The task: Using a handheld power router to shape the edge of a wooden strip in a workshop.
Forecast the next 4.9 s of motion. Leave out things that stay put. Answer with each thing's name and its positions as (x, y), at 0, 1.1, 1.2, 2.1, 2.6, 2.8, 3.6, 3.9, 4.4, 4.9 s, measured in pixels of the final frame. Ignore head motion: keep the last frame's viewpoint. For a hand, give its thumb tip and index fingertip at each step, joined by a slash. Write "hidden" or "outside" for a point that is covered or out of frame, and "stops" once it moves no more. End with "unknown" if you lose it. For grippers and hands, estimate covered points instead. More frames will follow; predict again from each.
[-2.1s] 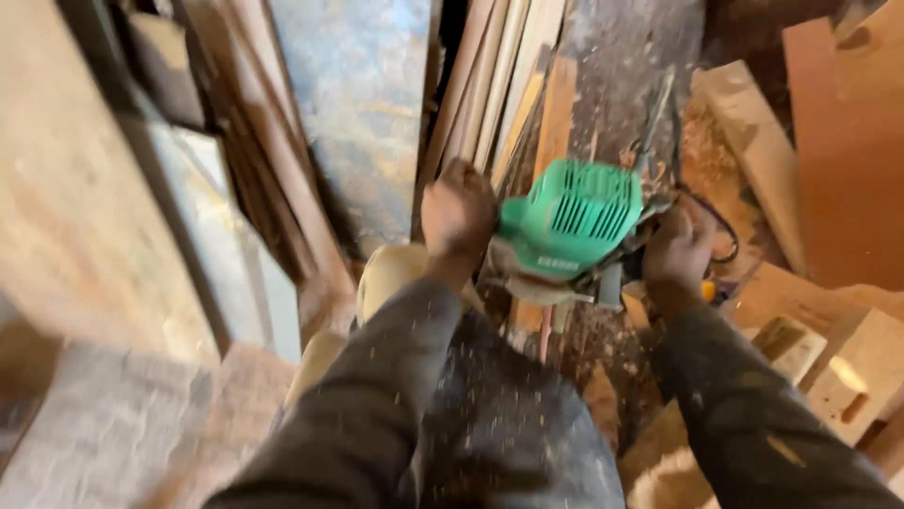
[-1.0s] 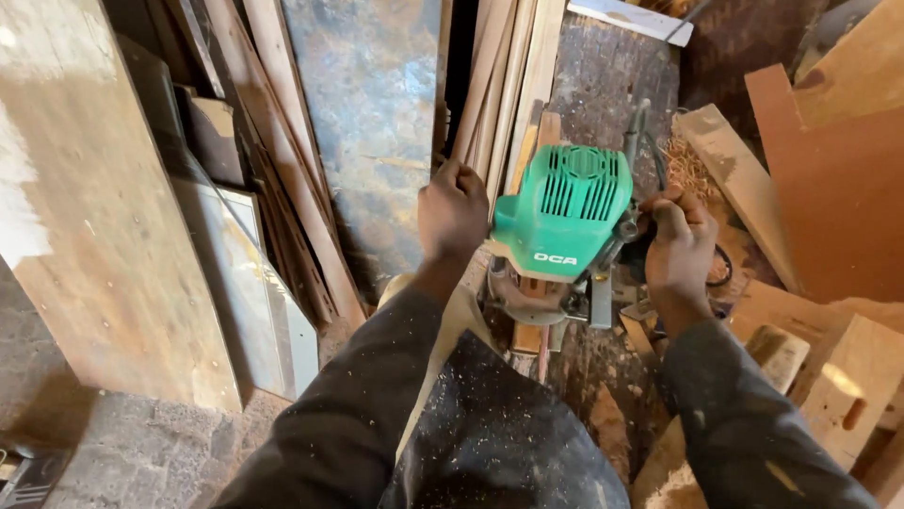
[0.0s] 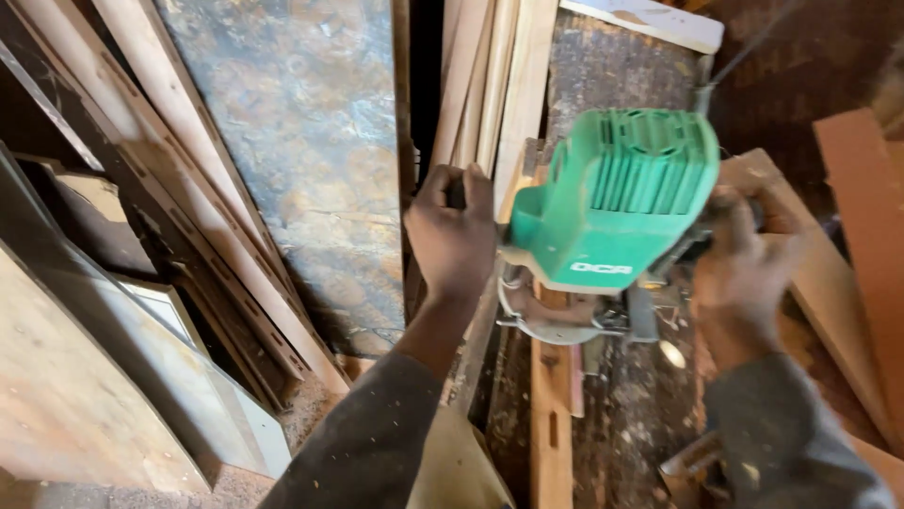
green DCA power router: (614, 212) (712, 270) (721, 268) (708, 292) (680, 287) (676, 290) (701, 295) (699, 294) (691, 290) (692, 290)
slotted wooden strip: (551, 389) (578, 397) (580, 397) (596, 421) stops
left hand: (472, 176)/(482, 206) outside/(564, 446) outside/(562, 444) (579, 271)/(525, 238) (573, 258)/(552, 277) (573, 261)/(549, 281) (580, 275)/(558, 293) (577, 273)/(559, 294) (576, 273)/(549, 284) (574, 280)/(554, 289)
right hand: (721, 197)/(705, 224) (835, 272)/(819, 305) (837, 270)/(816, 292) (827, 278)/(805, 263) (823, 277)/(799, 288) (828, 284)/(807, 269) (806, 277)/(795, 269) (808, 277)/(798, 266) (803, 280)/(790, 275) (802, 283)/(784, 276)

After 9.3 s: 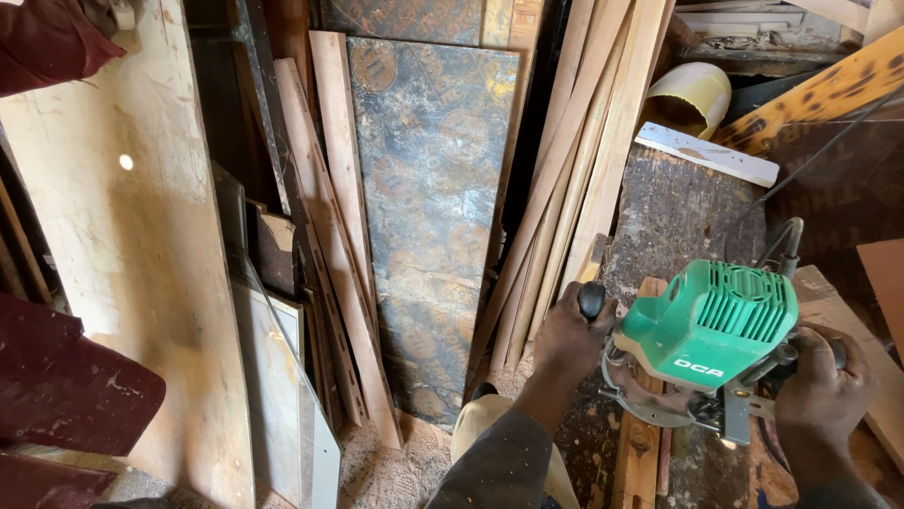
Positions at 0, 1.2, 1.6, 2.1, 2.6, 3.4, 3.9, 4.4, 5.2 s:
green DCA power router: (713, 328) (712, 331) (712, 329) (711, 328) (715, 323) (722, 337) (718, 363) (670, 333) (679, 301)
slotted wooden strip: (637, 458) (637, 458) (637, 458) (637, 458) (637, 458) (644, 451) (605, 462) (618, 464) (618, 464)
left hand: (616, 301)/(600, 308) (618, 302)/(598, 309) (618, 301)/(600, 308) (620, 302)/(601, 299) (622, 296)/(605, 301) (619, 314)/(597, 295) (621, 325)/(595, 310) (585, 313)/(567, 304) (592, 282)/(573, 266)
right hand: (805, 334)/(792, 334) (804, 338)/(793, 334) (806, 336)/(788, 332) (790, 347)/(796, 325) (804, 344)/(825, 341) outside outside (795, 347)/(764, 356) (793, 304)/(762, 304)

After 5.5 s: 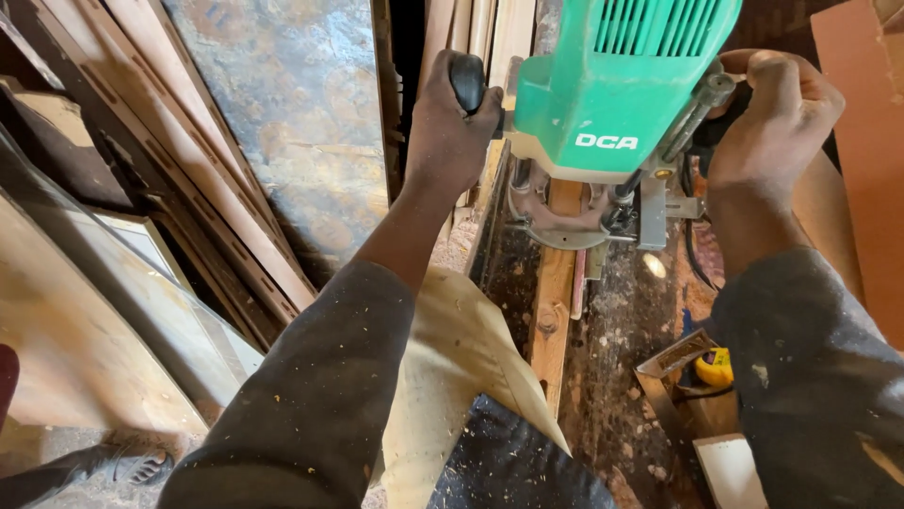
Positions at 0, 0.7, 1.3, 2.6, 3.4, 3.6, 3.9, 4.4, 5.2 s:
green DCA power router: (621, 93) (615, 93) (616, 85) (615, 64) (604, 60) (606, 46) (609, 45) (605, 45) (603, 78)
left hand: (499, 87)/(476, 76) (496, 91)/(476, 79) (493, 86)/(477, 75) (477, 31)/(489, 75) (478, 7)/(493, 52) (476, 8)/(490, 47) (477, 9)/(489, 50) (480, 9)/(496, 46) (479, 36)/(491, 70)
right hand: (766, 66)/(728, 63) (742, 65)/(711, 80) (715, 79)/(709, 67) (742, 42)/(710, 53) (720, 56)/(698, 56) (726, 27)/(701, 38) (719, 28)/(706, 31) (727, 25)/(713, 38) (711, 55)/(696, 70)

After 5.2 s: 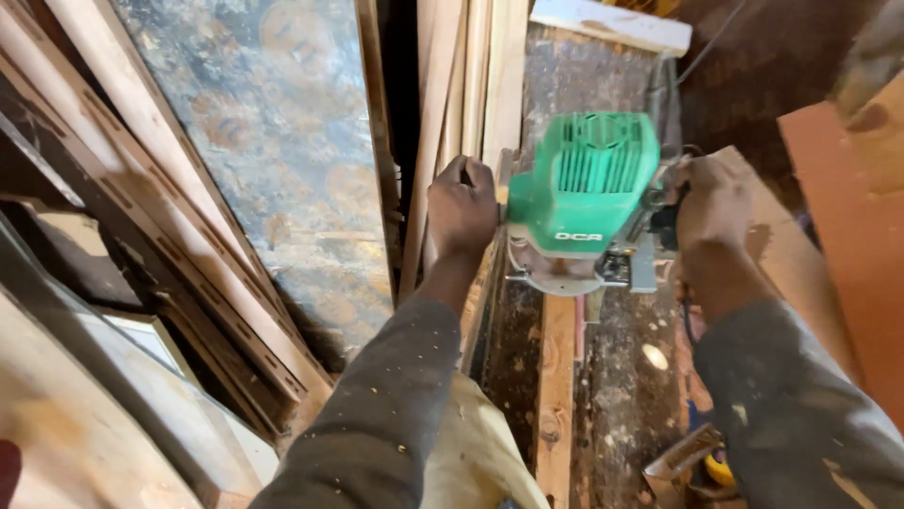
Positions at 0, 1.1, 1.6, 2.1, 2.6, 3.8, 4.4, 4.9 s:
green DCA power router: (586, 195) (583, 191) (580, 186) (581, 190) (591, 179) (598, 167) (576, 194) (581, 178)
left hand: (468, 162)/(481, 189) (466, 164)/(476, 172) (463, 162)/(477, 167) (461, 159)/(473, 179) (468, 154)/(482, 168) (470, 142)/(485, 173) (454, 158)/(465, 189) (465, 155)/(468, 185)
right hand: (686, 173)/(673, 187) (695, 176)/(688, 185) (689, 163)/(672, 180) (701, 166)/(680, 182) (692, 167)/(681, 182) (688, 163)/(671, 179) (664, 150)/(653, 160) (684, 168)/(666, 181)

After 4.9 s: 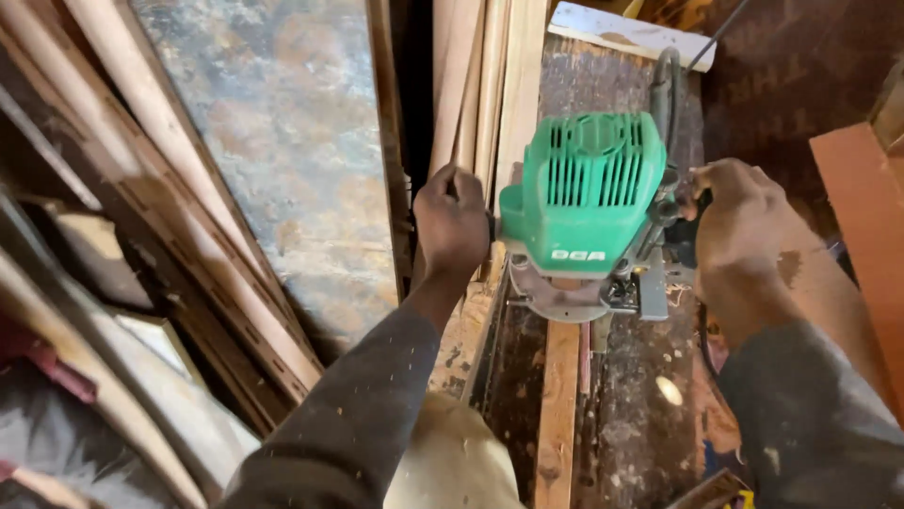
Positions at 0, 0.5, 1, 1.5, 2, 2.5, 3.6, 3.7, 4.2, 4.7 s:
green DCA power router: (585, 206) (576, 206) (586, 204) (589, 216) (590, 200) (587, 213) (585, 183) (583, 188) (584, 193) (578, 212)
left hand: (457, 181)/(459, 214) (457, 182)/(460, 214) (459, 168)/(465, 203) (471, 183)/(477, 215) (465, 169)/(467, 206) (471, 176)/(477, 209) (465, 154)/(479, 188) (466, 161)/(482, 193) (466, 158)/(473, 193) (469, 168)/(487, 206)
right hand: (701, 197)/(680, 210) (711, 179)/(691, 201) (722, 171)/(698, 208) (701, 195)/(693, 206) (714, 178)/(694, 202) (707, 179)/(713, 214) (712, 157)/(705, 185) (705, 164)/(697, 194) (719, 160)/(715, 182) (710, 177)/(701, 190)

